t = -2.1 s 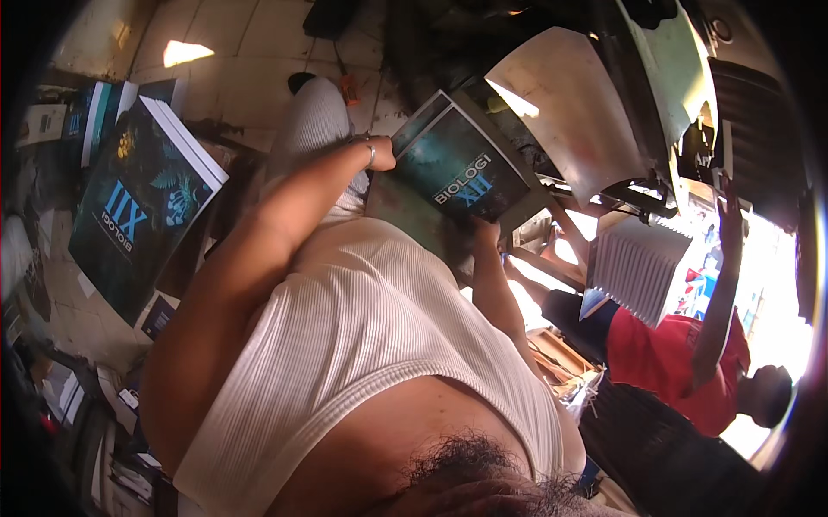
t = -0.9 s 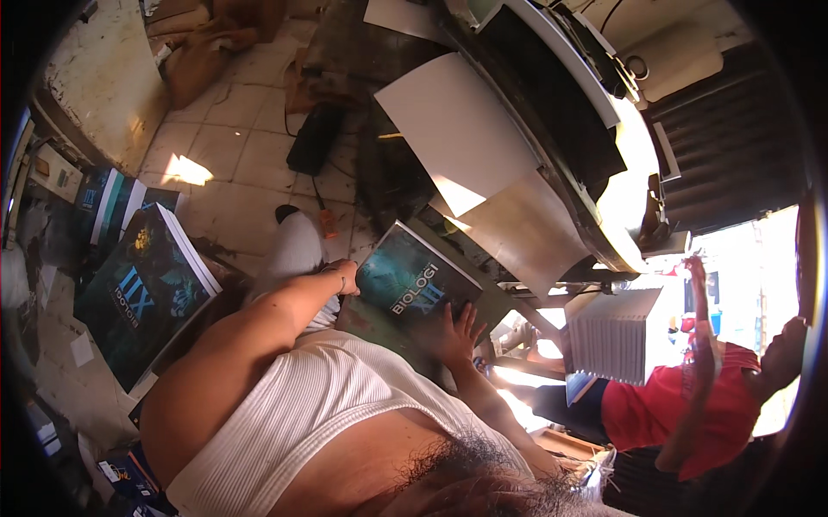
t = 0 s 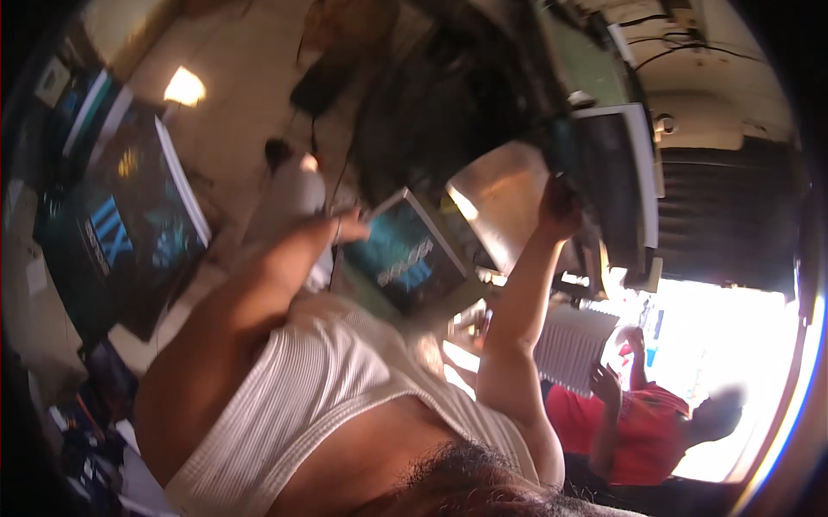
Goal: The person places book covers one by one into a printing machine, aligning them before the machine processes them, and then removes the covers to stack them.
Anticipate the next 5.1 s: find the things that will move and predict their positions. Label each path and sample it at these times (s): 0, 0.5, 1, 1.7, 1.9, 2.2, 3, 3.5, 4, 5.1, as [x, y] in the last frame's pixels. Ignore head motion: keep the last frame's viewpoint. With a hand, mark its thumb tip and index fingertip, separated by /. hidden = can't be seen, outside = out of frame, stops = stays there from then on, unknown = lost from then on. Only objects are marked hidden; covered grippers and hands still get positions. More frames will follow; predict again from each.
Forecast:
dark teal Biologi book: [404, 256] [405, 264] [404, 261] [387, 259] [387, 259] hidden hidden hidden hidden hidden
dark teal Biologi book: [605, 187] [596, 229] [523, 234] [466, 264] [417, 272] [397, 256] [411, 260] stops
dark teal Biologi book: hidden hidden hidden hidden hidden hidden hidden hidden [578, 184] [537, 230]
left hand: [366, 236]/[362, 220] [375, 242]/[372, 227] [378, 243]/[375, 226] [369, 238]/[367, 223] [371, 232]/[368, 225] [387, 204]/[383, 184] [399, 203]/[398, 197] [394, 204]/[398, 201] [400, 214]/[407, 213] [344, 213]/[352, 194]
right hand: [574, 199]/[580, 180] [586, 234]/[583, 211] [511, 264]/[507, 260] [496, 277]/[500, 263] [454, 263]/[460, 242] [428, 249]/[434, 230] [456, 275]/[463, 274] [491, 225]/[492, 219] [574, 208]/[579, 188] [518, 247]/[518, 240]

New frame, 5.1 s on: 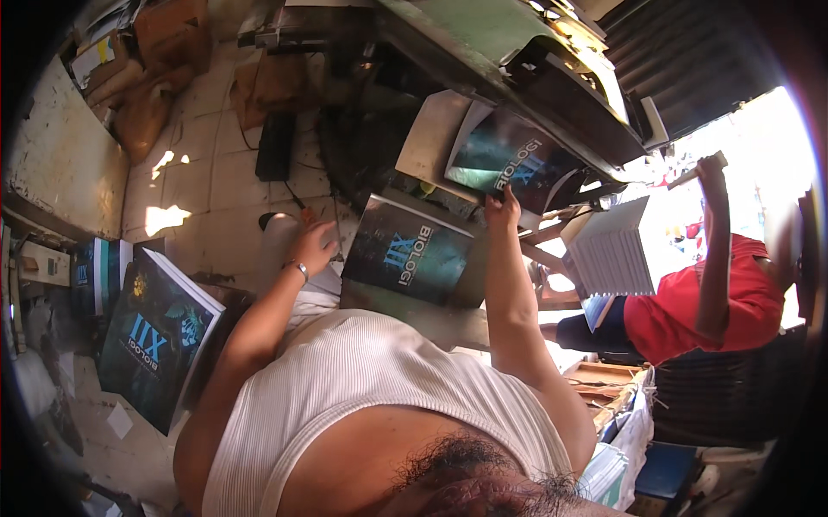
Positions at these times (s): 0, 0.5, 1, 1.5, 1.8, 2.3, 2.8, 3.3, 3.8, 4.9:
dark teal Biologi book: [515, 158] [418, 251] [402, 257] [401, 258] [402, 257] [407, 251] [406, 254] [406, 254] [406, 254] hidden
dark teal Biologi book: hidden hidden hidden hidden hidden hidden [435, 121] [528, 73] [516, 110] [406, 258]
left hand: [333, 243]/[331, 224] [333, 242]/[330, 224] [373, 206]/[375, 192] [370, 211]/[370, 202] [372, 210]/[373, 201] [373, 221]/[364, 222] [385, 215]/[389, 201] [254, 492]/[376, 494] [323, 226]/[314, 204] [344, 221]/[339, 207]
right hand: [510, 184]/[506, 178] [436, 218]/[437, 195] [411, 227]/[413, 213] [431, 230]/[436, 226] [464, 241]/[468, 235] [457, 250]/[465, 250] [491, 157]/[483, 137] [507, 105]/[505, 90] [518, 129]/[520, 114] [424, 238]/[423, 219]

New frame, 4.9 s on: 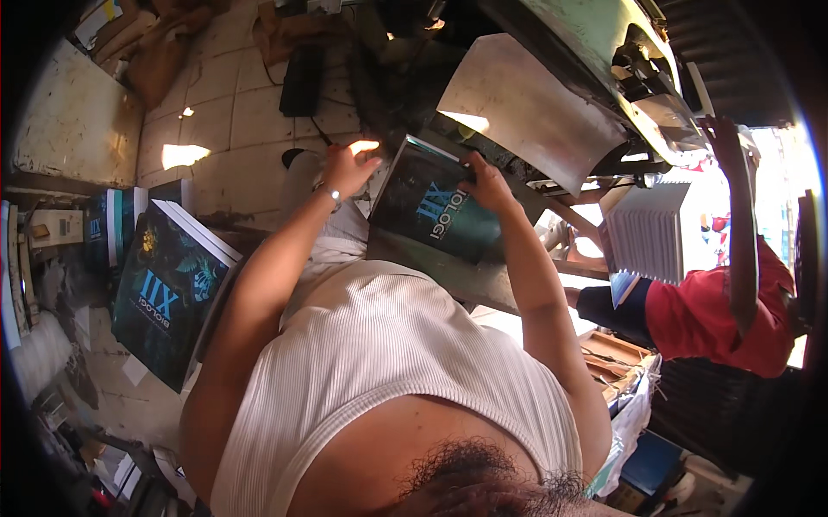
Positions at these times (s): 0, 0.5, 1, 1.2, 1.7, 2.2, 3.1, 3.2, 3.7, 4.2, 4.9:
dark teal Biologi book: hidden hidden hidden hidden [460, 35] [542, 13] [588, 74] [571, 86] [486, 173] [442, 206] [445, 206]
left hand: [377, 160]/[372, 145] [411, 146]/[410, 137] [410, 151]/[409, 144] [409, 146]/[406, 137] [415, 152]/[419, 129] [332, 186]/[326, 166] [344, 180]/[330, 153] [339, 181]/[325, 154] [339, 184]/[327, 158] [367, 167]/[357, 145] [410, 155]/[410, 146]
right hand: [462, 186]/[463, 166] [429, 155]/[437, 147] [507, 198]/[514, 193] [503, 197]/[510, 191] [517, 114]/[519, 105] [546, 39]/[537, 20] [587, 98]/[591, 85] [575, 107]/[577, 95] [519, 177]/[521, 158] [464, 194]/[465, 170] [480, 186]/[486, 181]

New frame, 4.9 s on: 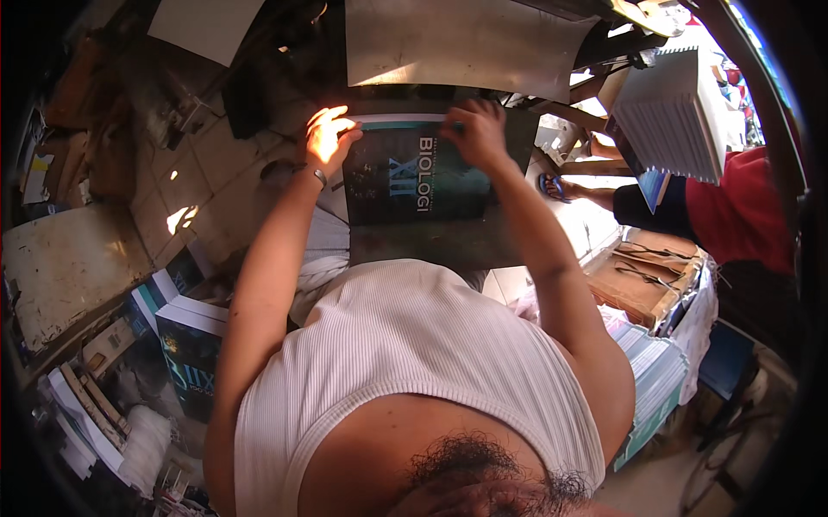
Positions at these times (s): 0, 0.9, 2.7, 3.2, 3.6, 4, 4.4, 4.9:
dark teal Biologi book: hidden hidden [486, 55] [417, 172] [419, 175] [421, 173] [421, 171] hidden
left hand: [358, 135]/[354, 125] [359, 145]/[339, 129] [354, 162]/[352, 133] [331, 150]/[321, 129] [356, 134]/[355, 119] [350, 137]/[348, 127] [349, 138]/[348, 128] [356, 166]/[350, 173]
right hand: [447, 132]/[451, 124] [487, 134]/[501, 123] [530, 78]/[533, 68] [423, 155]/[408, 129] [402, 145]/[392, 124] [399, 132]/[402, 124] [487, 136]/[492, 130] [486, 156]/[491, 149]

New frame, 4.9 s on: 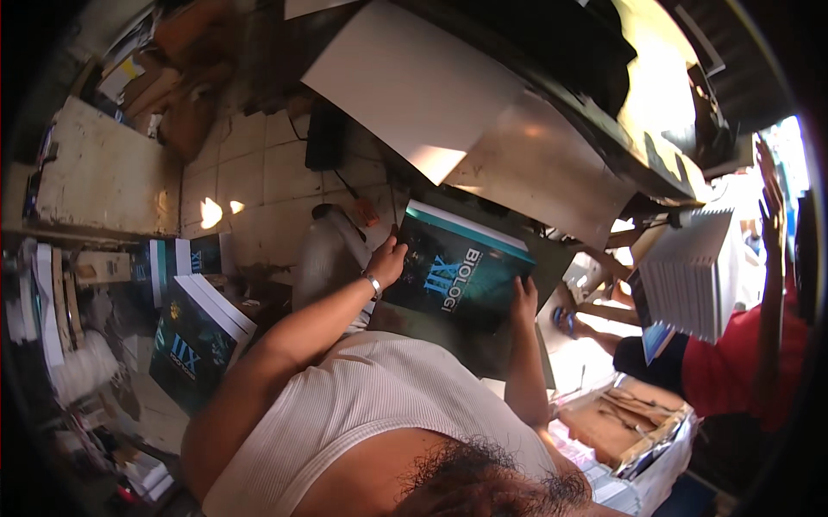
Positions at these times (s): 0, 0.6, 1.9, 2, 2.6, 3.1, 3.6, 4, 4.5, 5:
stack of Biologi books: [455, 269] [460, 266] [399, 248] [395, 250] [395, 249] [415, 261] [298, 278] [168, 369] [175, 369] [176, 363]
dark teal Biologi book: hidden [474, 116] [568, 228] [557, 256] [516, 288] stops
left hand: [404, 245]/[396, 249] [418, 262]/[401, 220] [344, 236]/[345, 234] [341, 236]/[344, 234] [339, 234]/[343, 233] [352, 248]/[354, 233] [164, 394]/[121, 376] [176, 433]/[167, 431] [201, 430]/[179, 429] [169, 439]/[159, 430]
right hand: [517, 277]/[523, 272] [554, 156]/[542, 132] [581, 267]/[579, 261] [565, 290]/[561, 286] [441, 282]/[467, 253] [475, 291]/[474, 269] [385, 220]/[402, 163] [174, 275]/[168, 280] [289, 207]/[285, 178] [581, 159]/[566, 138]

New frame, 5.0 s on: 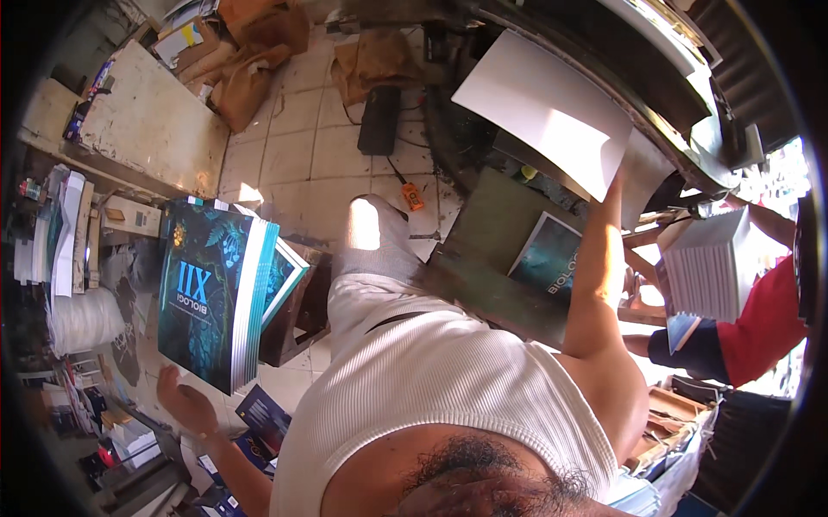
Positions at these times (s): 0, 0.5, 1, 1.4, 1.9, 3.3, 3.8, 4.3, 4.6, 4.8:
dark teal Biologi book: [543, 114] [631, 106] [623, 140] [574, 240] [557, 262] [503, 224] stops
dark teal Biologi book: hidden hidden hidden hidden hidden hidden hidden [588, 88] [638, 72] [649, 82]
left hand: [180, 389]/[171, 376] [356, 268]/[356, 262] [392, 268]/[393, 261] [406, 261]/[408, 255] [419, 262]/[422, 254] [452, 251]/[446, 231] [452, 251]/[445, 230] [448, 250]/[444, 236] stops
right hand: [616, 146]/[604, 129] [632, 101]/[624, 82] [624, 167]/[623, 157] [575, 276]/[570, 273] [573, 296]/[579, 287] [478, 259]/[474, 226] [575, 220]/[582, 201] [613, 117]/[601, 96] [637, 105]/[629, 88] [646, 121]/[635, 100]

